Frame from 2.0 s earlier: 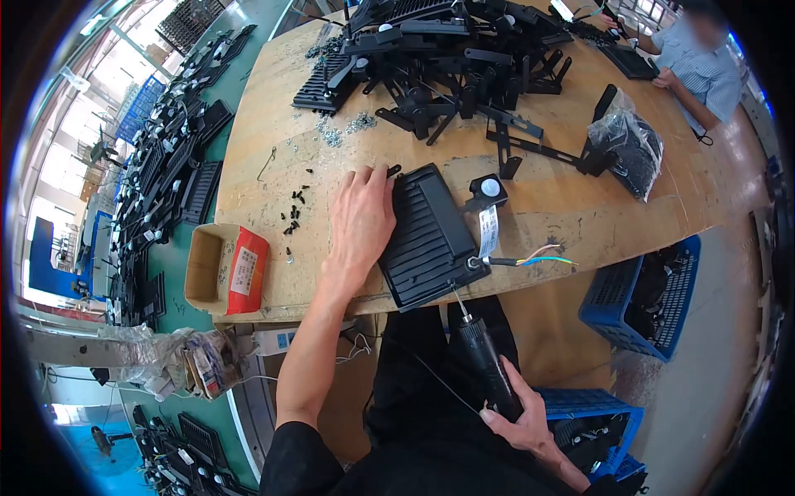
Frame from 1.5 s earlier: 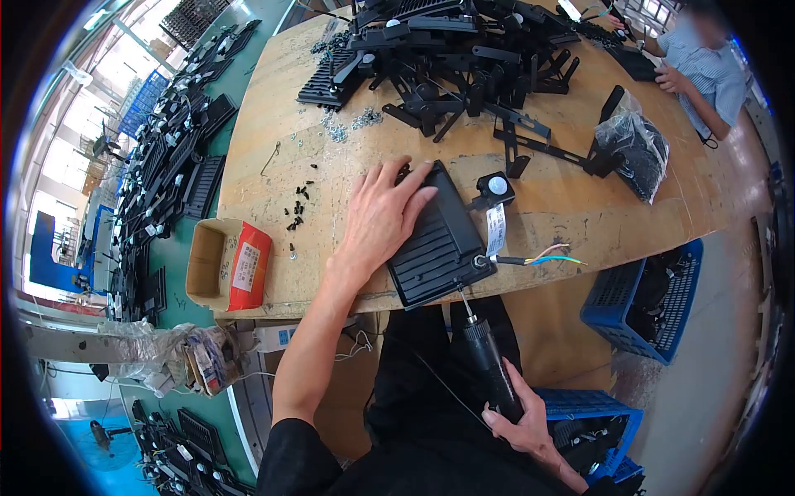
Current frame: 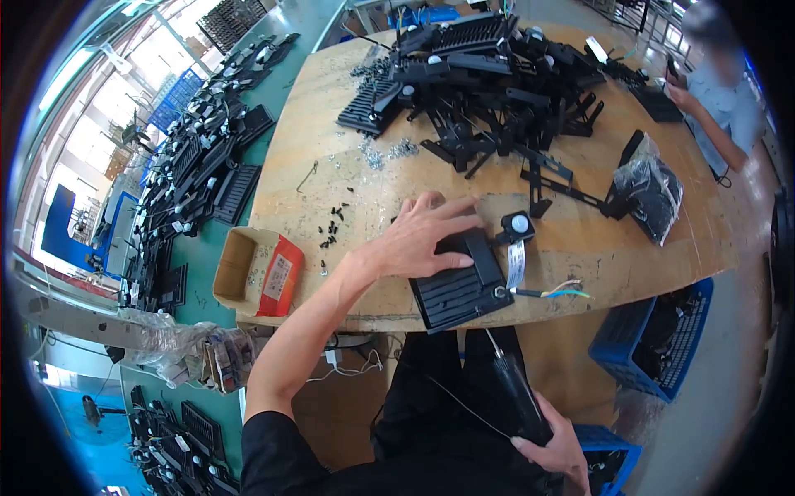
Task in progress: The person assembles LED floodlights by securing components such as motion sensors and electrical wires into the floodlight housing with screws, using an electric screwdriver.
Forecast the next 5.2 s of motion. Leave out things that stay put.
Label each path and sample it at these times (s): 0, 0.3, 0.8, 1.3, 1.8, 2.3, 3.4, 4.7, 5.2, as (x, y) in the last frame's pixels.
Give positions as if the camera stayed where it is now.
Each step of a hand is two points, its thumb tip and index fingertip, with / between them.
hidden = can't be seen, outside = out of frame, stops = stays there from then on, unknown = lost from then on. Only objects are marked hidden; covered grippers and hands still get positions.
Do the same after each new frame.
black floodlight with motion sensor: (457, 279) (455, 287) (467, 247) stops
black electric screwdriver: (519, 397) (548, 387) (536, 347) (534, 349) (544, 361) (464, 398) (461, 419) (489, 368) (490, 386)
left hand: (467, 258)/(477, 218) (466, 272)/(443, 245) (381, 246)/(386, 245) (344, 194)/(347, 192) (336, 190)/(337, 193) (407, 333)/(416, 335) (394, 357)/(395, 361) (332, 174)/(333, 172) (341, 171)/(340, 171)
right hand: (513, 439)/(534, 386) (532, 439)/(538, 392) (518, 393)/(535, 350) (510, 392)/(524, 357) (524, 411)/(553, 367) (473, 465)/(493, 397) (469, 460)/(474, 400) (484, 415)/(501, 359) (482, 429)/(498, 375)

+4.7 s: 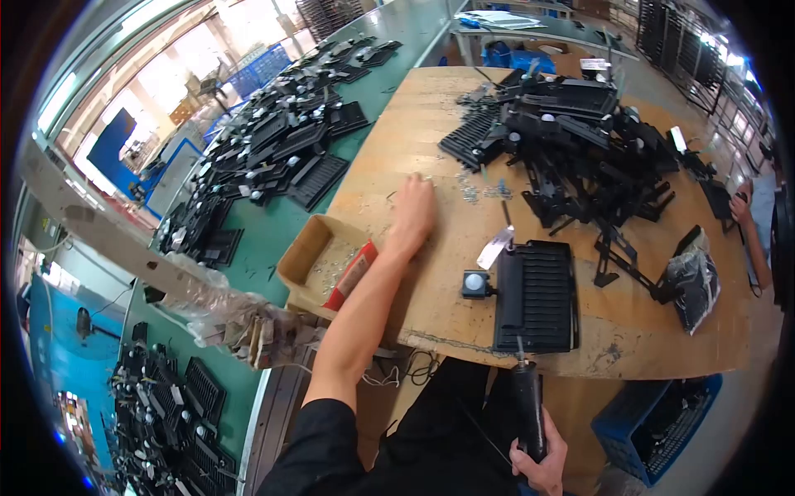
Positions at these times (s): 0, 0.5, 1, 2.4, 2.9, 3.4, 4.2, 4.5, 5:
black floodlight with motion sensor: (534, 296) (534, 296) (534, 296) (544, 295) (552, 297) (543, 297) (545, 304) (548, 309) (514, 351)
black electric screwdriver: (529, 409) (527, 425) (536, 427) (531, 422) (533, 422) (530, 416) (518, 420) (539, 435) (585, 424)
left hand: (428, 194)/(428, 192) (436, 194)/(434, 193) (437, 196)/(441, 194) (529, 345)/(540, 338) (546, 310)/(559, 298) (573, 269)/(569, 240) (572, 272)/(574, 244) (576, 280)/(579, 256) (520, 400)/(535, 371)
right hand: (515, 449)/(539, 404) (510, 461)/(535, 417) (517, 471)/(541, 428) (517, 463)/(533, 422) (516, 457)/(539, 418) (512, 454)/(533, 418) (516, 455)/(513, 424) (532, 473)/(521, 451) (572, 447)/(568, 434)

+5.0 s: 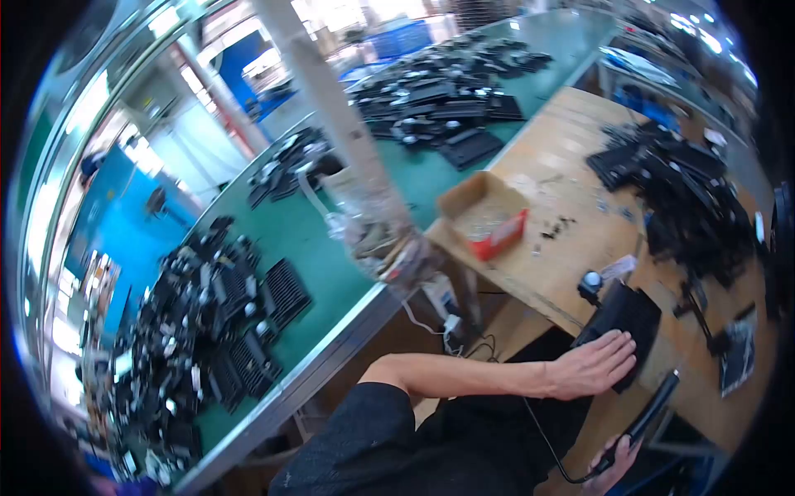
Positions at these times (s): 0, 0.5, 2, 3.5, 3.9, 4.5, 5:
black floodlight with motion sensor: (620, 329) (222, 330) hidden hidden hidden hidden hidden
black electric screwdriver: (642, 419) (637, 391) (674, 309) stops
red cardboard box: (483, 216) (483, 216) (502, 196) (588, 193) (575, 156) (614, 177) (520, 142)
bunch of small silver washers: (484, 223) (484, 223) (507, 210) (596, 222) (564, 168) (585, 183) (601, 196)
left hand: (608, 376)/(629, 350) (233, 337)/(209, 314) (472, 199)/(464, 212) (561, 161)/(567, 158) (562, 144)/(560, 119) (592, 185)/(606, 152) (509, 144)/(496, 126)
right hand: (628, 437)/(624, 428) (629, 401)/(617, 406) (660, 330)/(675, 311) (659, 318)/(673, 312) (662, 319)/(675, 310) (660, 329)/(674, 314) (660, 328)/(673, 313)

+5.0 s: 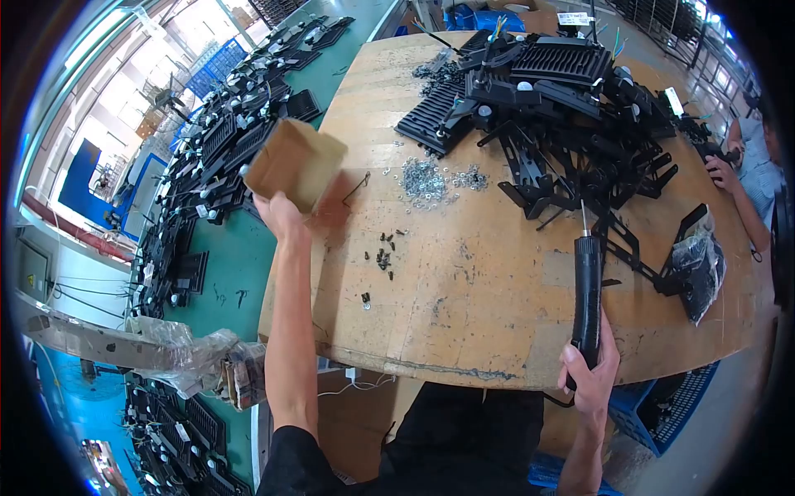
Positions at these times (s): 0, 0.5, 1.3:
red cardboard box: (296, 167) (321, 158) (381, 160)
left hand: (278, 185)/(259, 169) (294, 188)/(262, 170) (358, 178)/(335, 147)

